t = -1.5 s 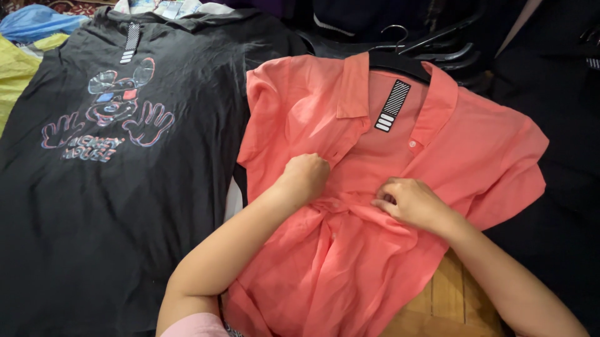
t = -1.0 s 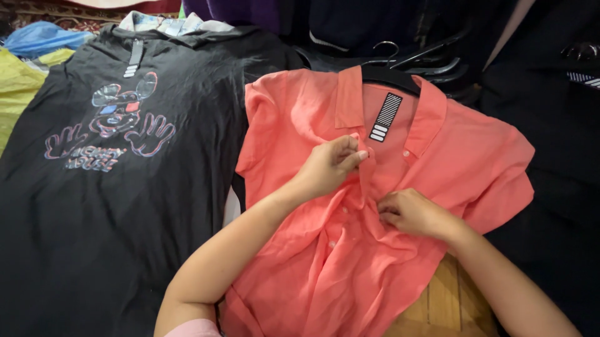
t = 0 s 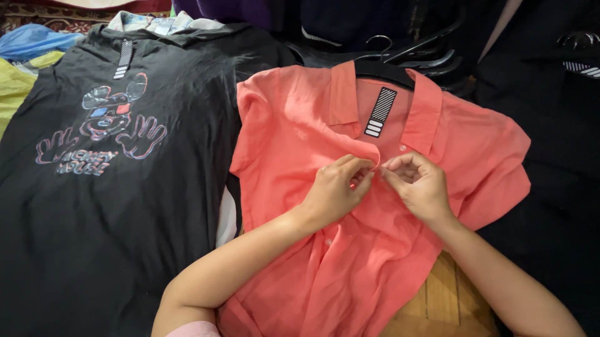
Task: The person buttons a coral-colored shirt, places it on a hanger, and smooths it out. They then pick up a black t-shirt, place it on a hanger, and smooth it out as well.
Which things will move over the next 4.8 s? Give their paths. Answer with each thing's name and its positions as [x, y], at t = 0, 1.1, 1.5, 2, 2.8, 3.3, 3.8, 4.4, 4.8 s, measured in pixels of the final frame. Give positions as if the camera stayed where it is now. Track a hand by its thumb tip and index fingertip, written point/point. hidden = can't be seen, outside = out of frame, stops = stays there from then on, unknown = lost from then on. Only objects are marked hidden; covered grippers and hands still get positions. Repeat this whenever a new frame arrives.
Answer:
left hand: [370, 177]/[373, 168] [372, 177]/[371, 171] [373, 173]/[372, 174] [349, 207]/[341, 208] [329, 167]/[329, 170] [318, 166]/[322, 172] [320, 166]/[323, 171] [353, 162]/[350, 159] [369, 161]/[370, 157]
right hand: [382, 173]/[392, 167] [379, 177]/[386, 163] [382, 173]/[388, 162] [358, 212]/[355, 204] [369, 180]/[370, 173] [367, 172]/[370, 167] [364, 179]/[364, 171] [370, 173]/[370, 165] [385, 169]/[384, 162]

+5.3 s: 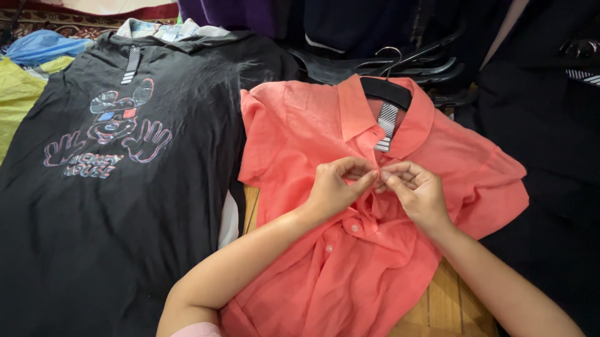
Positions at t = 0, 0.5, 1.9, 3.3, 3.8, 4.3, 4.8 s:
left hand: [374, 175]/[373, 168] [375, 179]/[373, 175] [353, 172]/[349, 169] [364, 157]/[360, 157] [368, 159]/[367, 165] [374, 159]/[375, 157] [379, 158]/[378, 153]
right hand: [384, 175]/[384, 169] [383, 175]/[382, 171] [377, 166]/[376, 163] [377, 162]/[378, 154] [385, 153]/[390, 148] [385, 161]/[385, 154] [389, 156]/[388, 149]

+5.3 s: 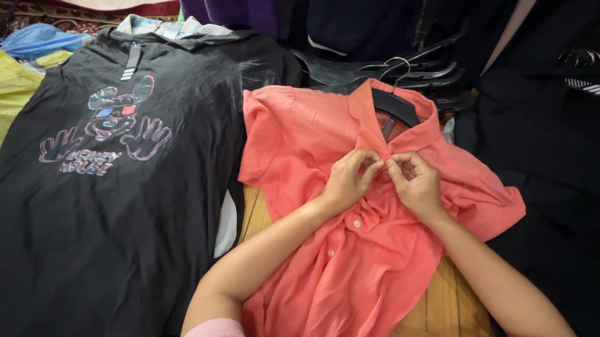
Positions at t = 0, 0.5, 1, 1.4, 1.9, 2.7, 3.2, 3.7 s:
coral button-up shirt on a black hanger: [362, 210] [360, 210] [359, 208] [358, 209] [353, 186] [364, 188] [366, 190] [359, 200]
left hand: [382, 164]/[380, 159] [376, 163]/[378, 163] [299, 104]/[297, 86] [288, 109]/[280, 102] [233, 72]/[225, 73] [230, 65]/[237, 65] [252, 82]/[255, 84] [289, 87]/[277, 73]
right hand: [389, 161]/[391, 157] [386, 164]/[388, 157] [448, 136]/[451, 125] [448, 151]/[452, 147] [522, 122]/[527, 118] [553, 108]/[543, 112] [521, 115]/[526, 105] [525, 143]/[517, 136]

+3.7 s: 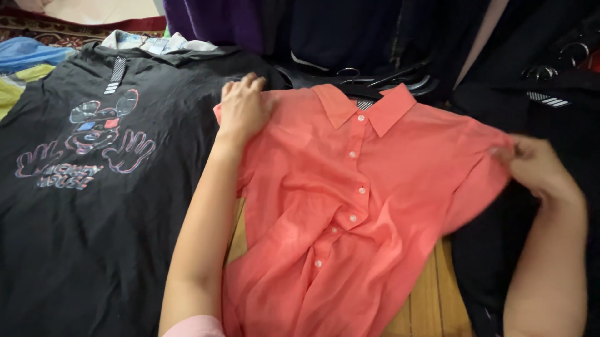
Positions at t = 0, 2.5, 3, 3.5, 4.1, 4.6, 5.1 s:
coral button-up shirt on a black hanger: [345, 206] [259, 180] [249, 188] [256, 176] [260, 170] [248, 161] [252, 162]
left hand: [275, 98]/[263, 85] [114, 75]/[99, 69] [236, 106]/[232, 110] [48, 82]/[56, 89] [138, 96]/[124, 98] [95, 80]/[86, 81] [94, 81]/[79, 81]

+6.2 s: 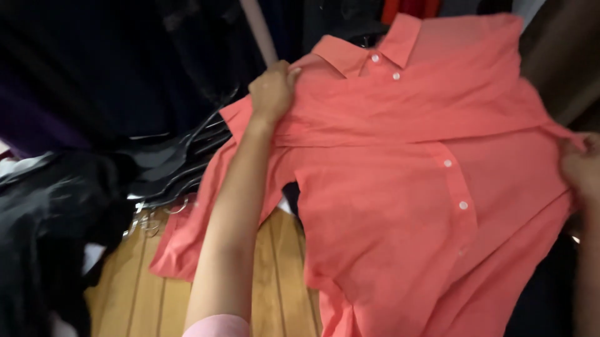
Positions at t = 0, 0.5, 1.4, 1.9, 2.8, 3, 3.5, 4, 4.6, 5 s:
coral button-up shirt on a black hanger: [422, 176] [402, 168] [394, 161] [381, 155] [379, 157] [381, 161] [407, 163] [390, 188] [372, 129] [322, 131]
left hand: [298, 68]/[288, 73] [301, 64]/[288, 58] [303, 160]/[319, 152] [238, 95]/[249, 87] [298, 203]/[306, 204] [319, 267]/[326, 255] [413, 336]/[440, 335] [365, 315]/[369, 303] [195, 246]/[185, 220] [165, 201]/[167, 211]
right hand: [565, 135]/[564, 138] [499, 148]/[502, 158] unknown

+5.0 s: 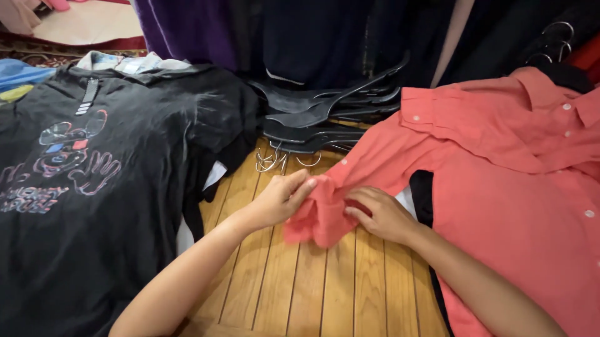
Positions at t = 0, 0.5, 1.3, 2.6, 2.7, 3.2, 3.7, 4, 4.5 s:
coral button-up shirt on a black hanger: [520, 192] [520, 191] [565, 205] [548, 236] [547, 235] [553, 229] [532, 205] [484, 190] [484, 190]
left hand: [313, 186]/[307, 194] [318, 195]/[315, 173] [357, 218]/[366, 200] [469, 111]/[459, 111] [466, 114]/[453, 114] [466, 140]/[476, 128] [371, 200]/[377, 172] [204, 183]/[200, 161] [94, 187]/[88, 174]
right hand: [345, 210]/[343, 197] [342, 253]/[354, 222] [394, 243]/[380, 231] outside outside outside [521, 183]/[534, 166] [372, 169]/[374, 147] [197, 148]/[180, 142]

